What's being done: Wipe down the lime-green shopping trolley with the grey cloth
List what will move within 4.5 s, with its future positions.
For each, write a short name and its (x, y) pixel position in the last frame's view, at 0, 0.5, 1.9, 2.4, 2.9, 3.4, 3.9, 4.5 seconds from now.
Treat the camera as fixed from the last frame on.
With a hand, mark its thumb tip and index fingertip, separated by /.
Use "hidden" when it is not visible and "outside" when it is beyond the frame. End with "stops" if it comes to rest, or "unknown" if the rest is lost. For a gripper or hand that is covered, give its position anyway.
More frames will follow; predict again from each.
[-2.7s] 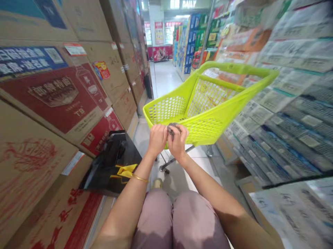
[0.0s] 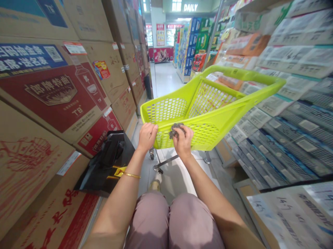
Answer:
grey cloth: (176, 131) (166, 133) (163, 143) (166, 126) (165, 142) (167, 130) (165, 144) (167, 127)
left hand: (157, 125)/(155, 135) (163, 126)/(161, 129) (159, 126)/(161, 123) stops
right hand: (177, 134)/(174, 128) (166, 136)/(164, 129) (163, 144)/(160, 143) (167, 129)/(165, 124) (165, 144)/(162, 142) (168, 132)/(168, 128) (164, 145)/(161, 143) (168, 130)/(166, 126)

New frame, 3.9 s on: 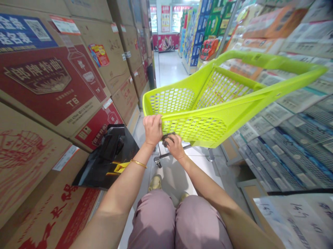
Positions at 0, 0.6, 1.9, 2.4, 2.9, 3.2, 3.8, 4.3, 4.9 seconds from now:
grey cloth: (168, 140) (171, 122) (183, 129) (175, 123) (174, 136) (179, 119) (176, 134) (177, 122) (176, 136)
left hand: (160, 121)/(161, 116) (161, 121)/(162, 117) (172, 127)/(170, 118) (167, 124)/(166, 120) stops
right hand: (167, 141)/(163, 139) (172, 125)/(170, 121) (182, 131)/(185, 126) (173, 124)/(172, 121) (172, 138)/(170, 135) (178, 121)/(179, 116) (173, 136)/(171, 135) (177, 124)/(177, 122) (174, 139)/(171, 137)

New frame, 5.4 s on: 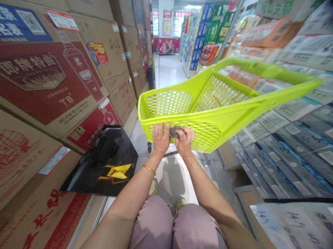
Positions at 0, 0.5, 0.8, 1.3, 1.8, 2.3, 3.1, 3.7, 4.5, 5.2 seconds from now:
lime-green shopping trolley: (204, 107) (204, 108) (203, 107) (202, 109) (201, 109) (200, 109) (198, 107) (194, 107) stops
grey cloth: (176, 132) (177, 127) (173, 137) (163, 120) (193, 118) (166, 117) (185, 116) (175, 115) (171, 139) (173, 129)
right hand: (176, 134)/(174, 131) (174, 131)/(174, 129) (170, 140)/(169, 138) (163, 127)/(159, 121) (195, 122)/(189, 114) (165, 124)/(161, 118) (188, 118)/(183, 110) (176, 118)/(171, 111) (169, 140)/(166, 138) (171, 132)/(170, 130)

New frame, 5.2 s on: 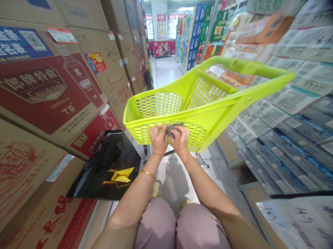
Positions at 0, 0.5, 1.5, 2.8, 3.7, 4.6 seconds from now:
grey cloth: (173, 130) (173, 139) (173, 143) (174, 138) (175, 141) (191, 130)
left hand: (166, 130)/(167, 125) (166, 130)/(167, 125) (167, 131)/(169, 126) (168, 131)/(169, 126) (168, 132)/(169, 126) (183, 130)/(183, 123)
right hand: (171, 133)/(170, 132) (171, 141)/(169, 139) (172, 144)/(169, 142) (173, 138)/(172, 136) (175, 142)/(172, 140) (191, 132)/(193, 127)

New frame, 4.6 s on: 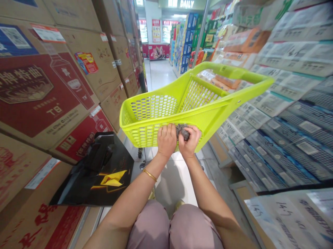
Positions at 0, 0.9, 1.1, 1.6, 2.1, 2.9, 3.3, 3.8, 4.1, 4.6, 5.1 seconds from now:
lime-green shopping trolley: (185, 111) (182, 111) (179, 111) (175, 111) stops
grey cloth: (182, 131) (177, 133) (169, 127) (169, 135) (169, 130) (167, 140) (158, 122) (179, 117) (158, 123) (175, 120) (164, 120)
left hand: (175, 132)/(175, 124) (165, 130)/(165, 128) (162, 130)/(161, 129) (160, 129)/(161, 131) (162, 129)/(162, 131) (161, 129)/(161, 130) (161, 131)/(160, 136) (161, 130)/(161, 132) (159, 130)/(160, 136) (159, 132)/(161, 130) (161, 118)/(163, 114)
right hand: (182, 133)/(184, 129) (179, 134)/(179, 130) (170, 130)/(169, 125) (165, 139)/(164, 136) (169, 132)/(168, 127) (166, 142)/(164, 139) (160, 126)/(157, 122) (181, 121)/(179, 114) (161, 127)/(157, 120) (178, 125)/(175, 117) (166, 123)/(162, 114)

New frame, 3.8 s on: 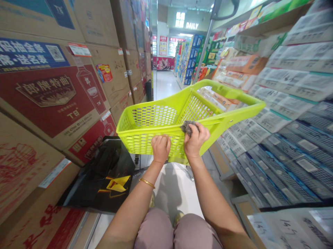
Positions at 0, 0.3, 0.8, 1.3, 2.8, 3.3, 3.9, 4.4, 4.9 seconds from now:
lime-green shopping trolley: (182, 123) (182, 122) (181, 123) (184, 122) (198, 128) (196, 125) stops
grey cloth: (187, 128) (167, 132) (184, 131) (175, 130) (210, 130) (194, 131) (206, 134) (199, 141) (202, 144)
left hand: (169, 138)/(169, 140) (168, 139)/(168, 144) (168, 140)/(169, 139) (171, 128)/(173, 124) (181, 132)/(180, 131) (190, 131)/(192, 131) (195, 134)/(194, 128) (192, 135)/(197, 127) (197, 135)/(197, 126)
right hand: (189, 131)/(188, 125) (170, 136)/(167, 129) (187, 135)/(184, 128) (176, 133)/(173, 124) (213, 133)/(206, 125) (194, 132)/(192, 125) (205, 137)/(205, 130) (198, 144)/(197, 138) (200, 147)/(200, 141)

